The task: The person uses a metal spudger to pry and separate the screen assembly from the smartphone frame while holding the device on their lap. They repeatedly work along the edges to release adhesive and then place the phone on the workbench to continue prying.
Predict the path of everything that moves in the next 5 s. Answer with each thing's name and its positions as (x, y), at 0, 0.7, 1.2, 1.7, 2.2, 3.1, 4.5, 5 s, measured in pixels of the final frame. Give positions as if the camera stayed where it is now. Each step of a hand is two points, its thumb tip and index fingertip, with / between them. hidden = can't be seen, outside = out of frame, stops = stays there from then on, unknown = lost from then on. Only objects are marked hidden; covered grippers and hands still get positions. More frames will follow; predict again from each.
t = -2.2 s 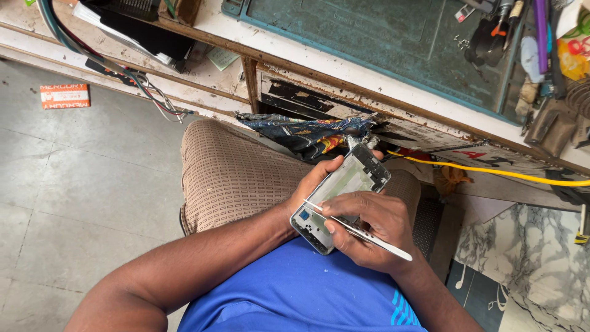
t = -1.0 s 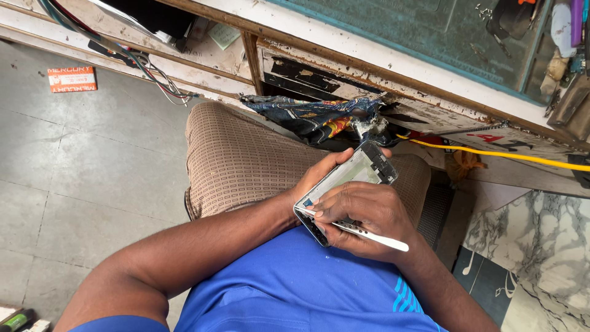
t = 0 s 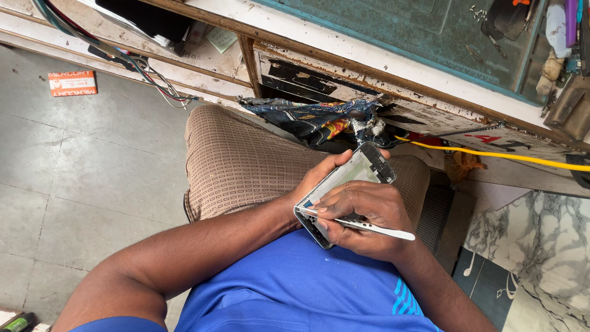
metal tweezers: (356, 224) (356, 223) (365, 217) (374, 207) (387, 200) (391, 210) (383, 205) (396, 196)
left hand: (349, 150)/(385, 154) (348, 148)/(384, 153) (347, 144)/(385, 151) (347, 149)/(389, 158) (342, 148)/(388, 159) (344, 147)/(392, 160) (341, 148)/(387, 159) (345, 153)/(377, 197)
right hand: (323, 227)/(328, 217) (324, 217)/(328, 208) (330, 207)/(339, 203) (340, 202)/(350, 197) (354, 190)/(356, 188) (359, 197)/(365, 194) (349, 192)/(354, 184) (366, 178)/(374, 173)

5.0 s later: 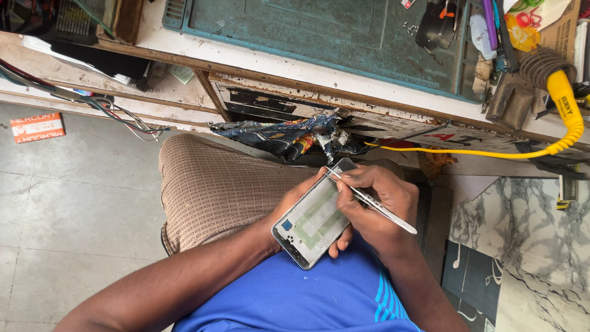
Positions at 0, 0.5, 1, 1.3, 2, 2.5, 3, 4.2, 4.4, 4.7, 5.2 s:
smartphone frame: (317, 213) (312, 214) (310, 214) (310, 214) (309, 215) (307, 218) (305, 219) (309, 222) (310, 220) (309, 220) (305, 224)
metal tweezers: (371, 201) (372, 206) (368, 205) (369, 206) (379, 197) (383, 199) (377, 199) (386, 197) (391, 198) (392, 194) (386, 194)
left hand: (320, 165)/(356, 203) (316, 167)/(352, 206) (313, 167)/(349, 207) (314, 166)/(350, 203) (316, 169)/(353, 211) (313, 168)/(353, 221) (314, 171)/(352, 224) (314, 174)/(354, 222) (315, 170)/(357, 220) (312, 169)/(357, 220) (310, 173)/(350, 224)
right hand: (340, 187)/(347, 181) (338, 194)/(346, 192) (334, 190)/(341, 190) (333, 188)/(343, 184) (345, 178)/(352, 178) (350, 184)/(355, 182) (344, 184)/(349, 181) (358, 180)/(365, 179) (364, 180)/(372, 177) (363, 175)/(370, 175) (356, 177)/(363, 175)

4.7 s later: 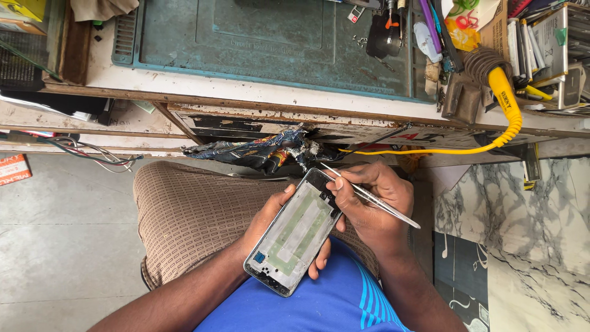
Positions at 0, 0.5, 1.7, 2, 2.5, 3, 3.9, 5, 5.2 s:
smartphone frame: (293, 232) (289, 237) (283, 238) (284, 237) (285, 235) (285, 225) (271, 216) (294, 216) (292, 223)
metal tweezers: (371, 196) (366, 196) (350, 208) (353, 202) (355, 202) (347, 213) (364, 52) stops
small black cleaning brush: (450, 42) (450, 42) (450, 42) (450, 42) (450, 42) (450, 42) (422, 8) (265, 252) (304, 184)
left hand: (291, 181)/(340, 227) (289, 186)/(334, 231) (284, 185)/(329, 233) (286, 185)/(331, 232) (286, 184)/(331, 232) (283, 175)/(327, 188) (260, 174)/(303, 174) (293, 174)/(328, 177) (291, 179)/(327, 195)
right hand: (339, 182)/(346, 181) (333, 185)/(339, 182) (320, 201)/(328, 199) (323, 193)/(329, 190) (325, 189)/(329, 189) (312, 207)/(319, 200) (425, 0)/outside (297, 256)/(292, 240) (313, 195)/(318, 188)

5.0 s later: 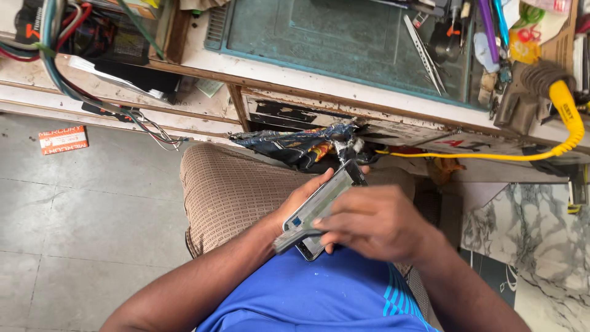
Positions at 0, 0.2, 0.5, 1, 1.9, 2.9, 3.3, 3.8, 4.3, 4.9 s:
smartphone frame: (324, 209) (323, 215) (321, 213) (319, 213) (327, 192) (326, 190) (315, 191) (325, 202) (327, 210) (331, 210)
small black cleaning brush: (309, 231) (347, 176) (339, 208) (364, 183) (405, 161) (404, 166) (403, 169) (378, 163) (409, 178) (390, 207)
left hand: (329, 169)/(361, 176) (326, 174)/(359, 193) (330, 173)/(365, 176) (324, 169)/(359, 198) (315, 142)/(367, 144) (309, 139)/(363, 140) (300, 142)/(351, 136) (314, 164)/(344, 142) (316, 175)/(349, 152) (316, 178)/(353, 156)
right hand: (330, 244)/(327, 228) (349, 189)/(355, 184) (339, 219)/(345, 213) (358, 190)/(363, 194) (405, 169)/(414, 164) (406, 173)/(409, 168) (404, 174)/(405, 168) (375, 168)/(380, 158) (406, 185)/(411, 177) (383, 218)/(390, 222)

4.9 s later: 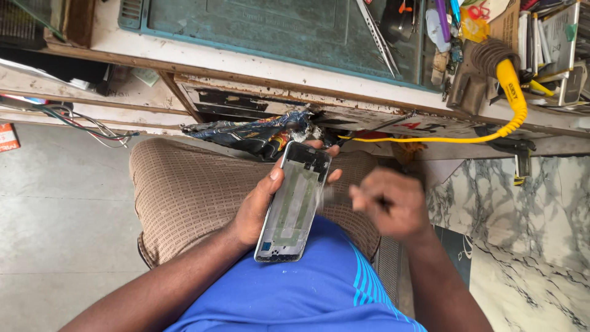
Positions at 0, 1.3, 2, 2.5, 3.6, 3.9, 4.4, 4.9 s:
smartphone frame: (293, 202) (291, 182) (275, 170) (276, 172) (257, 178) (261, 161) (310, 167) (305, 151)
small black cleaning brush: (350, 196) (347, 204) (332, 216) (330, 227) (420, 31) (438, 28) stops
left hand: (275, 171)/(314, 144) (266, 150)/(309, 119) (247, 133)/(279, 100) (251, 139)/(280, 106) (215, 145)/(237, 100) (232, 165)/(223, 91) (261, 158)/(266, 102) (281, 177)/(242, 99)
right hand: (348, 205)/(354, 208) (349, 208)/(354, 204) (339, 216)/(346, 213) (341, 227)/(348, 221) (399, 45)/(403, 39) (306, 188)/(293, 164) (374, 186)/(345, 144) (380, 151)/(353, 138)

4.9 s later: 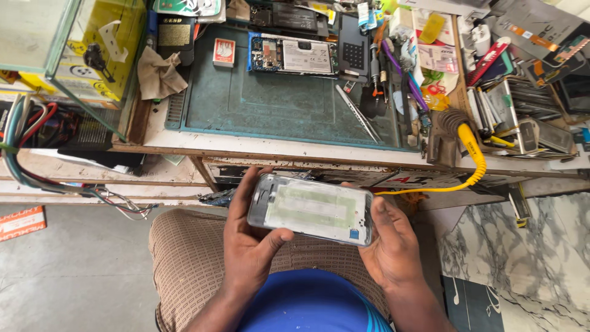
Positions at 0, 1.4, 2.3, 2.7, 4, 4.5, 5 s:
smartphone frame: (311, 209) (311, 253) (323, 255) (322, 256) (319, 260) (318, 259) (316, 264)
metal tweezers: (358, 113) (374, 81) (316, 273) (312, 274) (324, 273) (328, 270) (334, 262)
left hand: (291, 234)/(254, 169) (280, 201)/(320, 187) (314, 207)/(348, 211) (309, 208)/(345, 211) (320, 223)/(344, 213) (320, 227)/(342, 211) (318, 227)/(344, 215)
right hand: (379, 205)/(353, 194) (381, 103)/(390, 97) (304, 280)/(311, 265) (299, 286)/(304, 272) (306, 280)/(316, 268) (308, 266)/(318, 262) (314, 265)/(323, 257)

